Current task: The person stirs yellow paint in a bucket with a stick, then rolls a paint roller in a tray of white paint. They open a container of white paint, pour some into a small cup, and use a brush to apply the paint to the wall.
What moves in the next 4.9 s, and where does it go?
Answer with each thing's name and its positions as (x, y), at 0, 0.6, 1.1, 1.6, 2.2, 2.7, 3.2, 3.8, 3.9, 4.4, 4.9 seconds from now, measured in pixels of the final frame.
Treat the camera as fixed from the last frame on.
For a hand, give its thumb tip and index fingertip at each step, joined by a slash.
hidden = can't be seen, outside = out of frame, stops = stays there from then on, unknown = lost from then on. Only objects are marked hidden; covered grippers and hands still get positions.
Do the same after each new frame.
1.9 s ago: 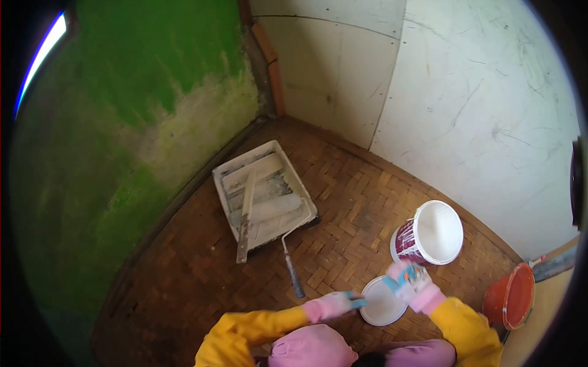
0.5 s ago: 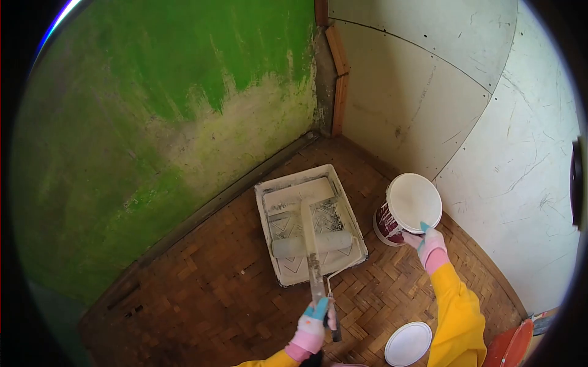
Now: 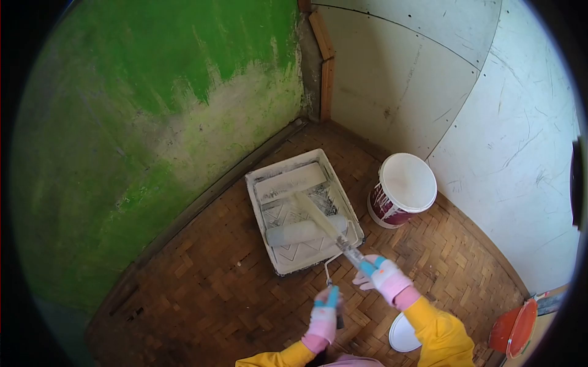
white and maroon paint bucket: (401, 190) (401, 190) (401, 190) (405, 189) (412, 215) (412, 205) (394, 191) (392, 193) stops
flat paint stirring stick: (334, 231) (385, 213) (465, 204) (443, 201) (450, 244) (433, 244) (436, 218) (442, 221) (443, 222) (447, 221) (451, 221)
left hand: (332, 291)/(335, 290) (312, 264)/(319, 269) (311, 279)/(293, 275) (389, 202)/(376, 196) (389, 235)/(383, 230) (394, 222)/(384, 216) (384, 206)/(369, 201) (379, 202)/(365, 207) (383, 206)/(370, 212) (386, 206)/(375, 213) (387, 217)/(373, 220)
right hand: (365, 266)/(360, 262) (428, 254)/(418, 254) (502, 240)/(494, 243) (472, 226)/(472, 225) (475, 272)/(475, 265) (455, 269)/(448, 267) (467, 261)/(460, 259) (474, 270)/(466, 264) (474, 271)/(467, 265) unknown

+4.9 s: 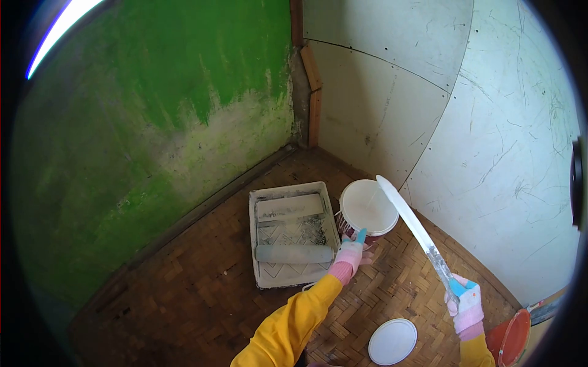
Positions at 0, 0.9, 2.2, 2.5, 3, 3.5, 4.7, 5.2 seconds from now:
white and maroon paint bucket: (367, 212) (366, 213) (366, 213) (366, 213) (366, 213) (366, 213) (377, 236) (373, 228)
flat paint stirring stick: (421, 232) (307, 230) (326, 238) (342, 250) (361, 243) (420, 220) (413, 253) (393, 261)
left hand: (362, 232)/(350, 236) (362, 306)/(365, 308) (299, 308)/(280, 303) (312, 317)/(309, 316) (323, 313)/(317, 303) (361, 284)/(358, 281) (371, 271)/(357, 256) (367, 262)/(356, 249)
right hand: (454, 280)/(446, 276) (350, 255)/(347, 243) (361, 285)/(352, 264) (389, 296)/(376, 277) (407, 283)/(397, 275) (463, 277)/(452, 269) (444, 281)/(441, 268) (420, 284)/(415, 281)

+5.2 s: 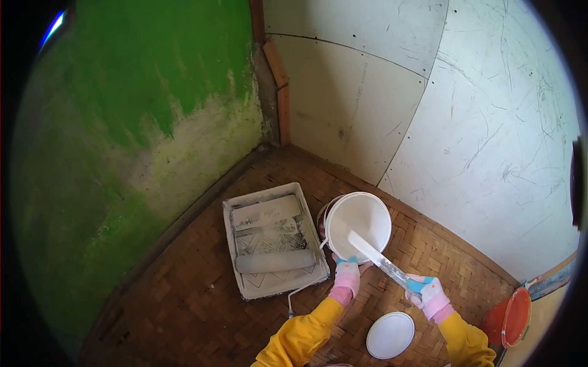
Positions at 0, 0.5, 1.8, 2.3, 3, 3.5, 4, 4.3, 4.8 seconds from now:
white and maroon paint bucket: (356, 226) (346, 210) (343, 220) (343, 220) (343, 220) (343, 220) (345, 212) (341, 214) (333, 209)
flat paint stirring stick: (379, 260) (380, 234) (399, 237) (398, 236) (402, 238) (402, 240) (400, 233) (394, 226) (322, 219)
paint roller: (275, 261) (275, 261) (274, 263) (277, 247) (282, 260) (279, 268) stops
left hand: (353, 260)/(340, 247) (350, 229)/(348, 224) (299, 319)/(300, 325) (304, 317)/(304, 326) (305, 315)/(305, 321) (331, 262)/(331, 263) (359, 232)/(348, 229) (344, 227)/(337, 225) (332, 225)/(328, 227)
right hand: (410, 281)/(404, 278) (424, 269)/(415, 267) (441, 280)/(433, 273) (441, 282)/(432, 275) (446, 283)/(436, 277) (444, 283)/(435, 276) (444, 280)/(434, 273) (443, 272)/(433, 265) (385, 248)/(374, 246)

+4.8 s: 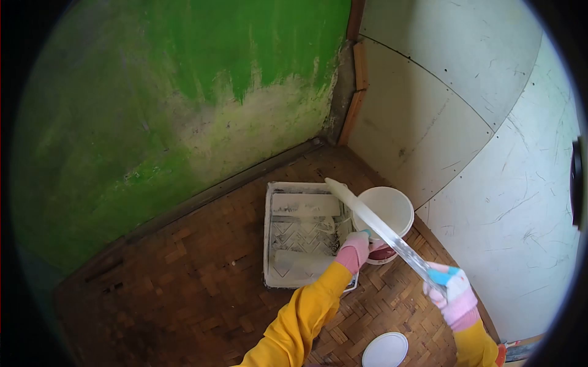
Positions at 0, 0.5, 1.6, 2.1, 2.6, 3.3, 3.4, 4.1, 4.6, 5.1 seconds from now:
white and maroon paint bucket: (382, 222) (395, 227) (391, 237) (391, 237) (391, 237) (434, 279) (454, 296) (480, 335) stops
round white bucket lid: (385, 351) (385, 351) (385, 351) (385, 351) (385, 351) (385, 351) (385, 351) (385, 351) (398, 357) (509, 350)
flat paint stirring stick: (383, 230) (332, 223) (325, 238) (325, 242) (325, 262) stops
left hand: (375, 237)/(368, 237) (387, 252)/(388, 248) (325, 316)/(316, 314) (324, 317)/(318, 313) (314, 322)/(306, 307) (340, 345)/(337, 336) (349, 348)/(346, 339) (363, 344)/(360, 340) (381, 342)/(376, 341) (463, 339)/(460, 337)
right hand: (435, 270)/(424, 266) (366, 247)/(367, 240) (355, 287)/(353, 268) (345, 290)/(348, 274) (404, 259)/(396, 264) (440, 302)/(441, 298) (461, 315)/(458, 311) (448, 357)/(443, 358) (413, 366)/(410, 365) (506, 359)/(504, 361)

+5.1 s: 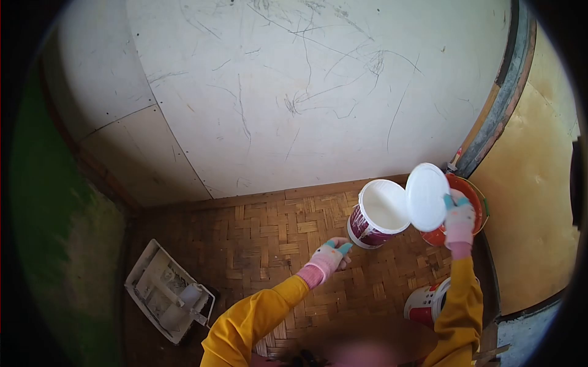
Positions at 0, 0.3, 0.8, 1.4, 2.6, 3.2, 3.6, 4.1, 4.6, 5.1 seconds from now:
white and maroon paint bucket: (379, 214) (379, 214) (378, 216) (381, 215) (397, 243) (400, 237) (389, 250) stops
round white bucket lid: (427, 196) (388, 196) (395, 194) (386, 204) (410, 233) (409, 228) stops
flat paint stirring stick: (177, 300) (177, 300) (177, 300) (177, 300) (177, 300) (177, 300) (177, 300) (168, 295) (151, 284) (155, 275)
paint roller: (181, 306) (181, 306) (181, 306) (181, 306) (181, 306) (181, 306) (181, 306) (188, 305) (169, 309) (151, 299)
left hand: (349, 244)/(348, 243) (343, 228)/(343, 230) (357, 208)/(354, 216) (373, 206)/(356, 210) (406, 257)/(401, 258) (361, 294)/(358, 285) (214, 341)/(221, 345) (226, 330)/(221, 332) (200, 343)/(203, 341) (167, 343)/(172, 341)
right hand: (445, 198)/(448, 199) (408, 191)/(407, 179) (395, 212)/(390, 195) (397, 190)/(404, 181) (412, 207)/(410, 201) (358, 207)/(353, 198) (199, 312)/(213, 303) (202, 321)/(198, 306) (163, 290)/(171, 285) (164, 280)/(174, 285)

